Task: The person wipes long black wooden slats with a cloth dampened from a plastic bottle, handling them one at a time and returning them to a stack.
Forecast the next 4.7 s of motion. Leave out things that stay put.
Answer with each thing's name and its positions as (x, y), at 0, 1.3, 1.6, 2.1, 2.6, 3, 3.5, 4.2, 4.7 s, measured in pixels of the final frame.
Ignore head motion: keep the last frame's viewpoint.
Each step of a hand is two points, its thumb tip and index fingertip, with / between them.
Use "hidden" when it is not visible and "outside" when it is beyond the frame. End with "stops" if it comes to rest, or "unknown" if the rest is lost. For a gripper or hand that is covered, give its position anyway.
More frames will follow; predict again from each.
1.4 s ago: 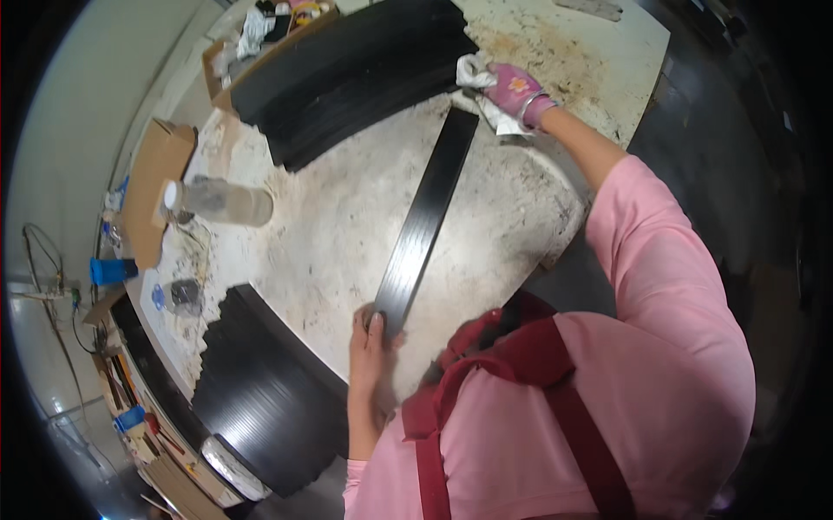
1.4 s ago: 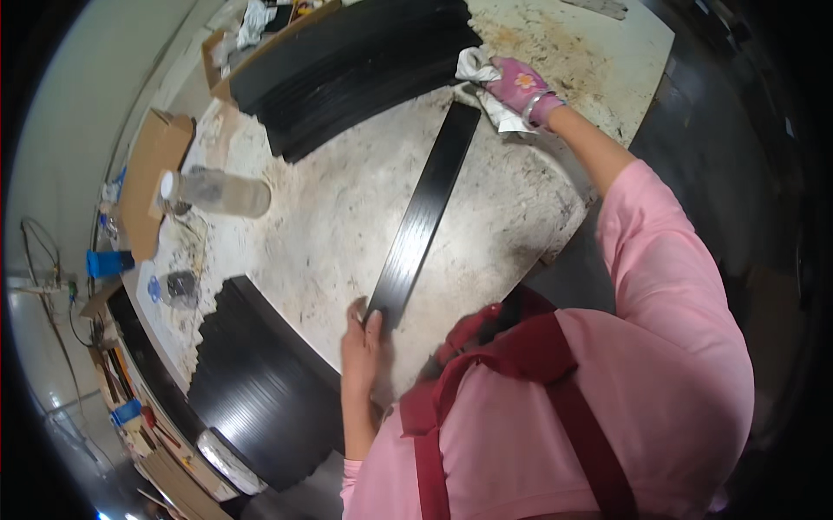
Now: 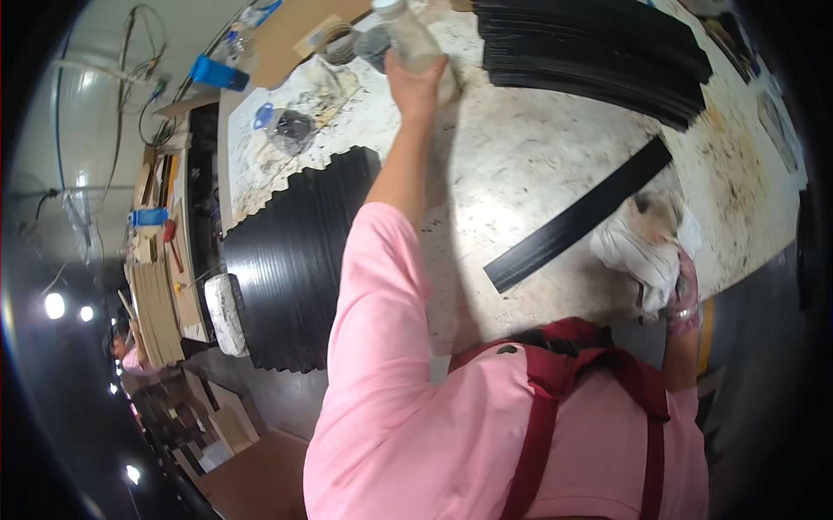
stained white cloth: (644, 243) (620, 249) (615, 238) (719, 210) (639, 144) (651, 131) (646, 146) (626, 151) (546, 249)
clear plastic bottle with white cap: (415, 45) (593, 189) (561, 155) (435, 69) stops
left hand: (451, 62)/(397, 46) (566, 177)/(612, 173) (522, 155)/(560, 120) (445, 101)/(400, 80) (524, 275)/(518, 237) (522, 277)/(514, 239) (519, 277)/(513, 240) (525, 273)/(518, 234) (516, 264)/(515, 235)
right hand: (673, 258)/(663, 235) (634, 268)/(625, 251) (639, 257)/(623, 244) (743, 228)/(731, 205) (621, 170)/(624, 160) (652, 143)/(656, 138) (658, 148)/(660, 140) (642, 172)/(639, 159) (551, 263)/(548, 242)

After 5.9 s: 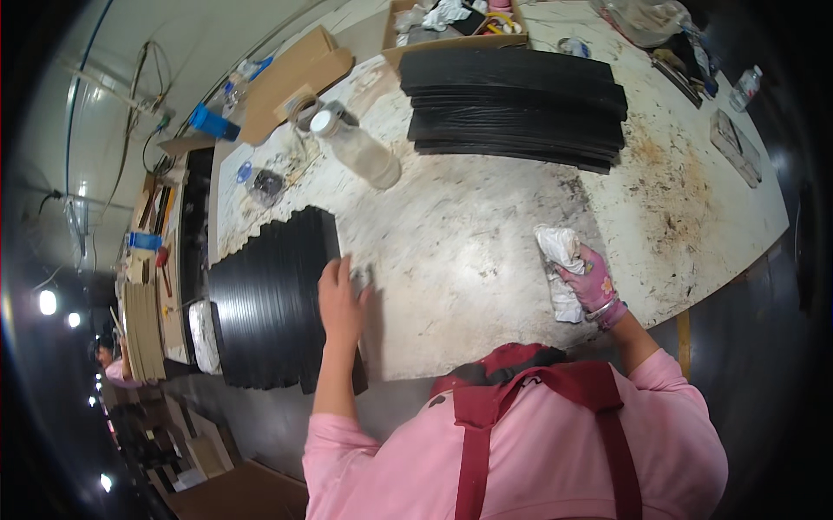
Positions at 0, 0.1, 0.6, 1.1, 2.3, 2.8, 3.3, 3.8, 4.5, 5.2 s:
stained white cloth: (561, 263) (562, 262) (563, 260) (640, 237) (592, 193) (549, 223) (555, 229) (520, 264) (526, 264) (533, 270)
clear plastic bottle with white cap: (357, 151) (357, 151) (357, 151) (357, 151) (357, 151) (357, 151) (357, 151) (359, 142) (429, 220) (454, 209)
long black wooden slat: hidden hidden (547, 95) (539, 242) (511, 256) (495, 258) (482, 261) (458, 275) stops
left hand: (370, 285)/(351, 253) (403, 225)/(390, 186) (441, 123)/(438, 81) (465, 289)/(450, 257) (432, 307)/(415, 268) (440, 303)/(411, 260) (436, 304)/(409, 260) (383, 156)/(353, 129) (409, 220)/(451, 200) (433, 214)/(452, 175)
right hand: (556, 270)/(557, 242) (559, 268)/(557, 243) (560, 269)/(562, 249) (640, 240)/(642, 223) (588, 219)/(589, 202) (548, 246)/(543, 227) (558, 238)/(558, 228) (542, 252)/(524, 242) (559, 255)/(535, 246) (567, 264)/(545, 254)

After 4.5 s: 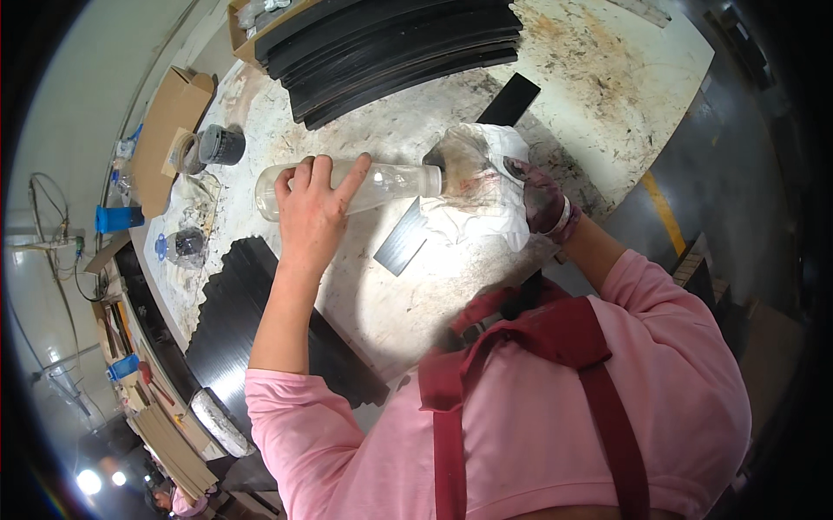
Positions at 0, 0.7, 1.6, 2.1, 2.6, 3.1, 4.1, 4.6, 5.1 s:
stained white cloth: (476, 185) (486, 187) (414, 186) (472, 110) (471, 97) (534, 71) (397, 195) (436, 176) (400, 225)
clear plastic bottle with white cap: (351, 187) (373, 163) (281, 164) stops
long black wooden slat: (410, 231) (410, 231) (426, 217) (449, 200) (444, 198) (449, 191) (410, 243) (423, 204) (430, 171)
left hand: (334, 201)/(365, 156) (355, 183)/(354, 131) (411, 269)/(354, 242) (410, 317)/(386, 285) (402, 319)/(380, 286) (402, 316)/(392, 296) (361, 285)/(389, 285) (399, 300)/(349, 275) (410, 289)/(351, 271)
right hand: (505, 159)/(477, 161) (519, 163)/(491, 164) (415, 210)/(417, 204) (483, 135)/(479, 121) (481, 106)/(479, 94) (523, 67)/(527, 60) (396, 236)/(396, 217) (422, 186)/(416, 166) (403, 254)/(400, 250)

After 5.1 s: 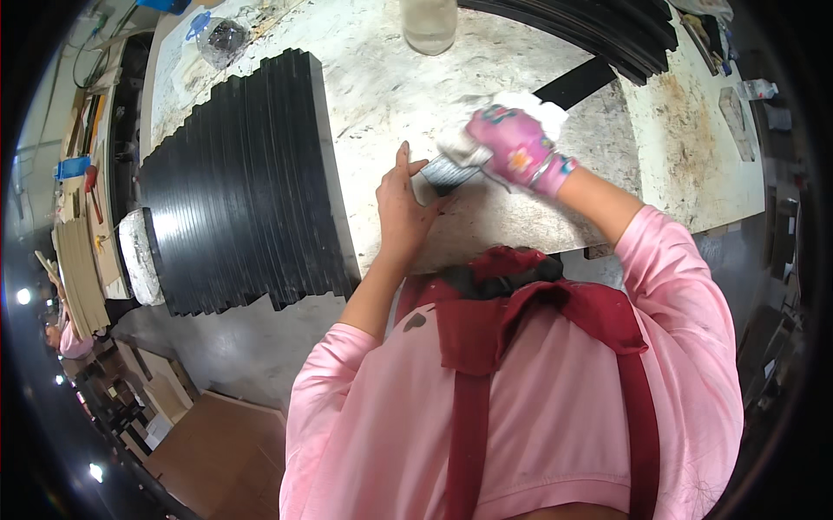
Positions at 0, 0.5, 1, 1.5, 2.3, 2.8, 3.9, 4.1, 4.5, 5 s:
stained white cloth: (482, 133) (558, 94) (489, 134) (507, 121) (525, 90) (497, 182) (561, 153) (564, 158) (589, 147) (473, 127)
clear plastic bottle with white cap: (428, 21) (428, 21) (428, 21) (428, 21) (428, 21) (428, 21) (496, 56) (508, 67) (434, 3) (434, 3)
long black wooden slat: (541, 107) (512, 138) (512, 103) (517, 94) (484, 140) (492, 127) (487, 135) (487, 135) (487, 135) (508, 92)
left hand: (443, 200)/(401, 147) (463, 220)/(440, 162) (473, 192)/(454, 143) (472, 187)/(454, 140) (476, 183)/(454, 137) (480, 180)/(454, 129) (451, 48)/(505, 39) (464, 62)/(518, 49) (460, 34)/outside (465, 210)/(440, 158)
right hand: (467, 160)/(465, 155) (542, 112)/(545, 96) (472, 145)/(476, 138) (479, 144)/(481, 133) (488, 106)/(493, 96) (495, 191)/(495, 175) (584, 162)/(572, 145) (590, 158)/(573, 144) (623, 157)/(607, 137) (481, 141)/(478, 117)

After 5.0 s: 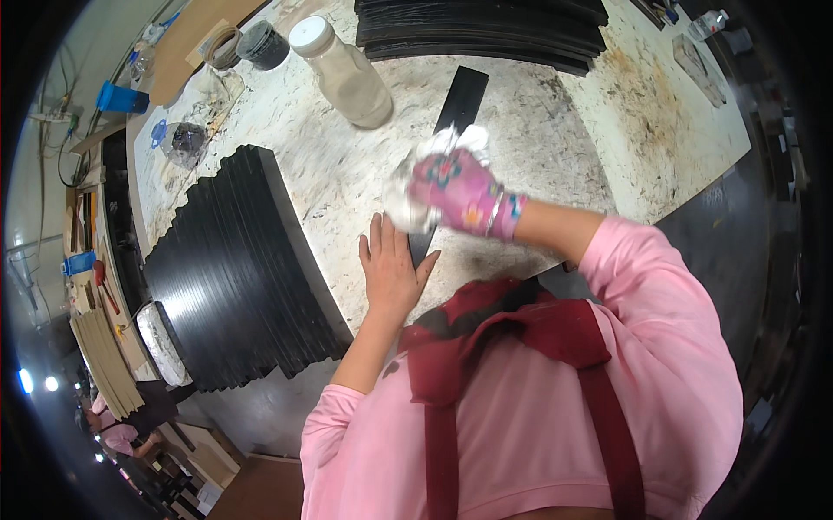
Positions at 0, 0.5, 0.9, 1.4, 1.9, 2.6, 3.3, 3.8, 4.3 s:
stained white cloth: (419, 179) (459, 82) (473, 78) (468, 104) (497, 67) (409, 247) (533, 92) (543, 129) (543, 130)
long black wooden slat: (449, 130) (441, 169) (440, 174) (440, 182) (436, 182) (446, 163) (439, 172) (372, 268) (315, 236)
right hand: (430, 190)/(422, 168) (455, 103)/(451, 97) (479, 98)/(469, 85) (458, 122)/(463, 107) (490, 64)/(493, 51) (431, 229)/(416, 226) (527, 90)/(529, 74) (541, 132)/(544, 109) (542, 141)/(546, 111)

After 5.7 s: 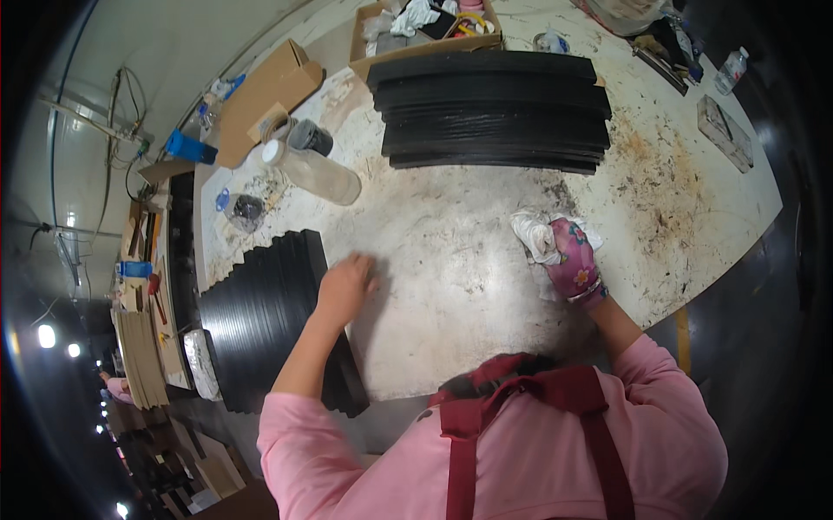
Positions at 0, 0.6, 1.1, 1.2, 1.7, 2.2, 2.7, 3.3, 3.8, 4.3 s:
stained white cloth: (538, 238) (615, 153) (621, 252) (628, 260) (420, 297) (518, 240) (482, 279) (602, 222) (534, 256) (528, 266)
clear plastic bottle with white cap: (314, 173) (314, 173) (314, 173) (314, 173) (314, 173) (314, 173) (314, 173) (314, 173) (336, 157) (439, 261)
long black wooden slat: hidden (504, 93) (484, 239) (464, 267) (445, 303) (420, 304) (473, 285) (453, 301) stops
left hand: (373, 280)/(367, 262) (386, 99)/(379, 102) (399, 275)/(375, 244) (402, 298)/(384, 266) (412, 321)/(370, 282) (409, 321)/(374, 282) (409, 323)/(393, 296) (360, 267)/(327, 240) (358, 184)/(329, 158) (408, 261)/(431, 229)
right hand: (539, 244)/(546, 233) (621, 141)/(615, 130) (622, 231)/(618, 218) (627, 237)/(625, 225) (435, 304)/(429, 283) (522, 253)/(521, 225) (472, 289)/(469, 277) (625, 201)/(616, 192) (565, 239)/(540, 228) (550, 258)/(535, 247)

